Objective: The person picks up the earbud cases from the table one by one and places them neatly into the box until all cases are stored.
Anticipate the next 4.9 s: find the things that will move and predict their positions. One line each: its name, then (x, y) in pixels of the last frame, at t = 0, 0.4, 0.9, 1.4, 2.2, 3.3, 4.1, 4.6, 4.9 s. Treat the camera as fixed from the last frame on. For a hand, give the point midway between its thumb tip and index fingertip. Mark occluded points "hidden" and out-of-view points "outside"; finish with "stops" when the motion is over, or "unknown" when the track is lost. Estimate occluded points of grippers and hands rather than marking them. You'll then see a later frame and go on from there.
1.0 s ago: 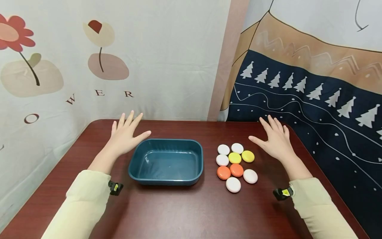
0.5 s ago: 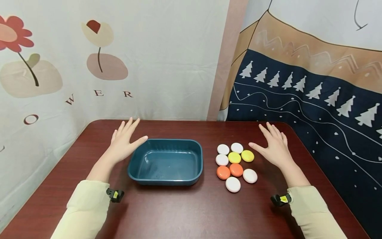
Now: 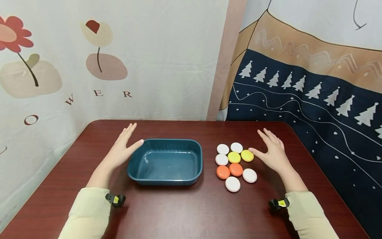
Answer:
right hand: (249, 140) (248, 143) (247, 147) (246, 149) (246, 150) (241, 154) (242, 154) (243, 152) (243, 150)

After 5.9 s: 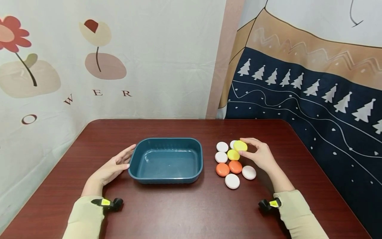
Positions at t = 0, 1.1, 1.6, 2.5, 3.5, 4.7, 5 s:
yellow round earbud case: (240, 147) (218, 148) (207, 149) (189, 156) (190, 171) stops
right hand: (234, 145) (211, 147) (200, 149) (182, 156) (181, 159) (202, 142) (210, 139)

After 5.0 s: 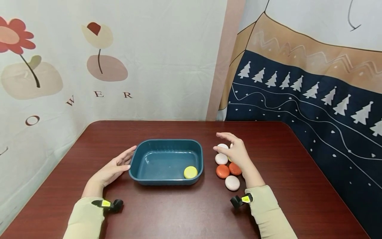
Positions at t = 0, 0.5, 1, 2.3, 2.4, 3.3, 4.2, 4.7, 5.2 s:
right hand: (210, 140) (220, 138) (226, 138) (233, 142) stops

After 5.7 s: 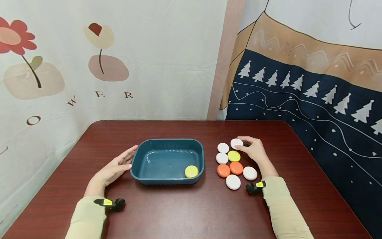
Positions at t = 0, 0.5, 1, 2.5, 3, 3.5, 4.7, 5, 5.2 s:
white round earbud case: (237, 143) (234, 142) (230, 142) (206, 145) (199, 147) (195, 150) (192, 155) stops
right hand: (231, 141) (229, 140) (225, 139) (200, 144) (193, 146) (189, 148) (188, 149) (191, 146) (194, 144)

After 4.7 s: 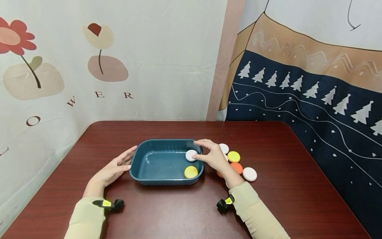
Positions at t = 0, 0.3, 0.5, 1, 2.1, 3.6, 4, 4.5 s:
right hand: (188, 149) (191, 147) (194, 145) (201, 141) (214, 139) (217, 145) stops

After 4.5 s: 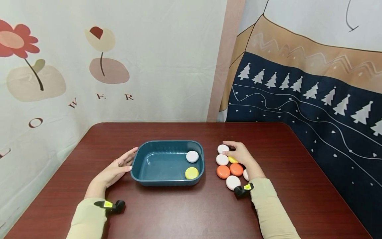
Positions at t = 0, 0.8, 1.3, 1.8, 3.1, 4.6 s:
white round earbud case: (223, 149) (224, 149) (224, 149) (223, 148) (213, 145) (193, 156)
right hand: (218, 148) (218, 148) (218, 147) (217, 146) (207, 143) (186, 155)

